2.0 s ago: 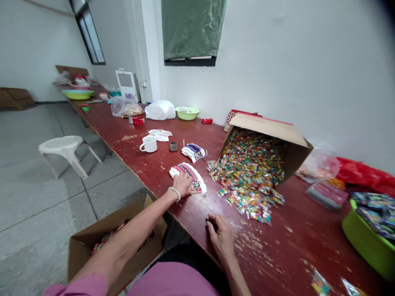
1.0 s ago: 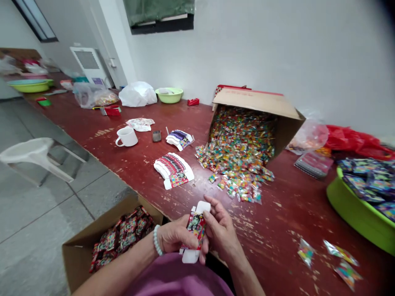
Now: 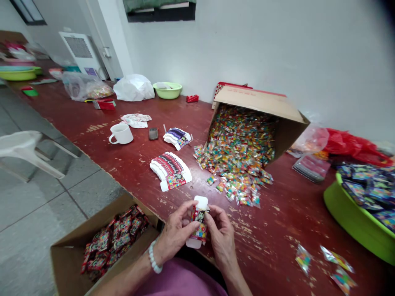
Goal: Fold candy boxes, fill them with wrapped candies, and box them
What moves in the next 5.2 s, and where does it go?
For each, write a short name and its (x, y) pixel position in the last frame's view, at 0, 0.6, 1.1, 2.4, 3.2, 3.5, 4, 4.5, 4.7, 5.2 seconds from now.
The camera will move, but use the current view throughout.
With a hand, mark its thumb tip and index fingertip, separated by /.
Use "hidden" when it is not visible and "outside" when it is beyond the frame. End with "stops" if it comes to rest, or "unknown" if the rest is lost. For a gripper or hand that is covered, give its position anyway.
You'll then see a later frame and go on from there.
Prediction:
colorful red candy box: (199, 223) (198, 235) (193, 233) (187, 220) (188, 204) (194, 219) (196, 215) (190, 221) stops
clear packet of colorful candies: (211, 180) (211, 180) (211, 180) (211, 180) (206, 196) (203, 204) hidden hidden hidden hidden
left hand: (201, 223)/(199, 206) (203, 218)/(201, 206) (200, 206)/(210, 213) (190, 197)/(198, 197) (183, 198)/(179, 194) (195, 223)/(195, 210) (202, 223)/(206, 209) (194, 201)/(199, 207) (195, 202)/(200, 205) (195, 201)/(205, 203)
right hand: (207, 214)/(207, 210) (209, 217)/(208, 219) (203, 216)/(202, 219) (197, 203)/(193, 203) (211, 190)/(212, 188) (209, 201)/(210, 197) (207, 207)/(203, 206) (203, 211)/(200, 212) (201, 210)/(202, 203) (201, 209)/(198, 211)

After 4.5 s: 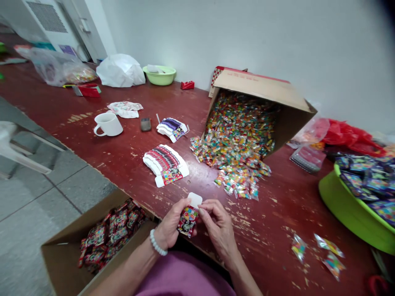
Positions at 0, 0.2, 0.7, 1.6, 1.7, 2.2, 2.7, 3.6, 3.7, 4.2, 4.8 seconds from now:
colorful red candy box: (172, 175) (172, 175) (172, 175) (172, 175) (172, 175) (172, 175) (172, 175) (175, 178) (175, 178) (184, 198) (192, 230)
left hand: (191, 198)/(197, 204) (193, 200)/(198, 202) (193, 198)/(203, 199) (194, 204)/(204, 210) (193, 203)/(204, 210) (191, 203)/(198, 205) (132, 216)/(134, 212) (176, 183)/(171, 174) (176, 183)/(171, 173) (183, 198)/(176, 196) (200, 243)/(206, 240)
right hand: (202, 210)/(198, 211) (199, 209)/(200, 200) (200, 207)/(197, 209) (197, 210)/(196, 212) (196, 209)/(197, 213) (185, 231)/(190, 203) (185, 215)/(191, 194) (195, 208)/(192, 200) (195, 208)/(192, 200) (201, 203)/(203, 191) (205, 213)/(204, 196)

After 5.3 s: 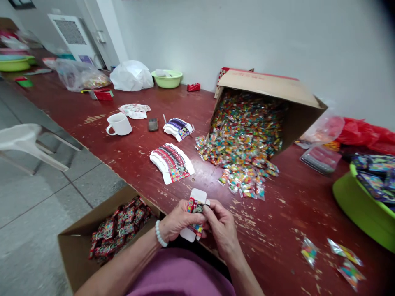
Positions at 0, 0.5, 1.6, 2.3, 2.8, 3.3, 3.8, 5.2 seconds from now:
colorful red candy box: (195, 215) (201, 211) (194, 220) (192, 221) (190, 208) (180, 204) (174, 208) (193, 216)
clear packet of colorful candies: hidden hidden hidden (222, 179) (221, 177) (220, 192) (215, 198) hidden
left hand: (209, 220)/(207, 220) (203, 212)/(200, 191) (197, 196)/(211, 203) (200, 198)/(210, 202) (196, 199)/(196, 192) (184, 199)/(181, 191) (178, 216)/(176, 216) (198, 198)/(201, 199)
right hand: (205, 208)/(200, 207) (211, 205)/(212, 197) (204, 207)/(203, 210) (203, 212)/(199, 214) (224, 183)/(218, 177) (226, 184)/(222, 177) (220, 187)/(218, 189) (203, 207)/(205, 203)

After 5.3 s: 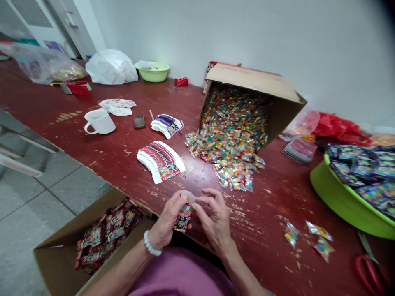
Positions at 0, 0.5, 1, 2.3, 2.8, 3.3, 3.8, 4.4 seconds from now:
left hand: (189, 196)/(192, 196) (188, 194)/(194, 196) (182, 188)/(192, 190) (194, 199)/(201, 199) (189, 197)/(201, 199) (182, 195)/(190, 193) (116, 214)/(120, 212) (141, 191)/(142, 181)
right hand: (196, 204)/(197, 197) (194, 206)/(190, 206) (194, 205)/(192, 200) (192, 206)/(192, 208) (192, 207)/(191, 211) (182, 226)/(180, 194) (173, 179)/(180, 165) (182, 170)/(182, 172)

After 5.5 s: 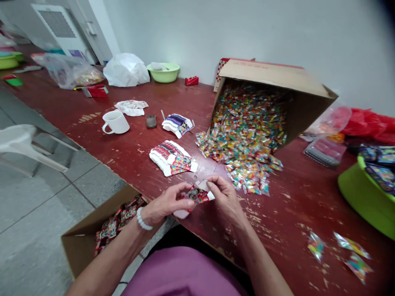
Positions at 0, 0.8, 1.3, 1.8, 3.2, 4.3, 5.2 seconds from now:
colorful red candy box: (194, 197) (196, 210) (200, 202) (201, 211) (202, 220) (204, 222) (198, 201)
left hand: (196, 203)/(199, 196) (210, 213)/(208, 211) (211, 213)/(204, 195) (202, 204)/(200, 191) (201, 197)/(212, 200) (206, 204)/(211, 196) (195, 198)/(190, 196)
right hand: (208, 184)/(205, 185) (205, 200)/(199, 200) (209, 196)/(211, 192) (210, 199)/(209, 194) (207, 200)/(206, 202) (211, 201)/(206, 201) (237, 189)/(235, 188)

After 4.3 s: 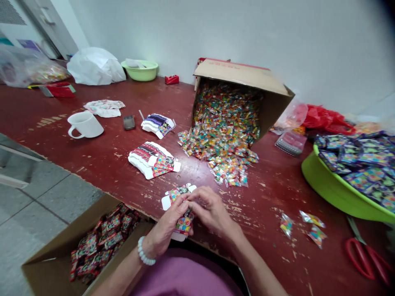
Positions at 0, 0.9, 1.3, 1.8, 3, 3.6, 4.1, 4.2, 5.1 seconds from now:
colorful red candy box: (184, 221) (179, 200) (189, 223) (187, 218) (176, 220) (176, 220) (169, 219) (161, 222) hidden
colorful red candy box: (178, 194) (178, 194) (178, 194) (178, 194) (178, 194) (178, 194) (178, 194) (178, 194) (165, 234)
clear packet of colorful candies: hidden (210, 188) (194, 203) hidden hidden hidden hidden hidden hidden
left hand: (188, 202)/(193, 194) (176, 198)/(172, 197) (195, 232)/(200, 209) (191, 227)/(199, 200) (180, 193)/(194, 197) (182, 196)/(193, 196) (171, 194)/(179, 194) (165, 197)/(176, 198) (152, 212)/(157, 235)
right hand: (192, 199)/(188, 200) (216, 184)/(215, 183) (202, 198)/(200, 198) (194, 202)/(192, 206) (186, 208)/(183, 209) (185, 204)/(184, 207) (171, 228)/(167, 199) (160, 234)/(158, 203) (176, 229)/(164, 225)

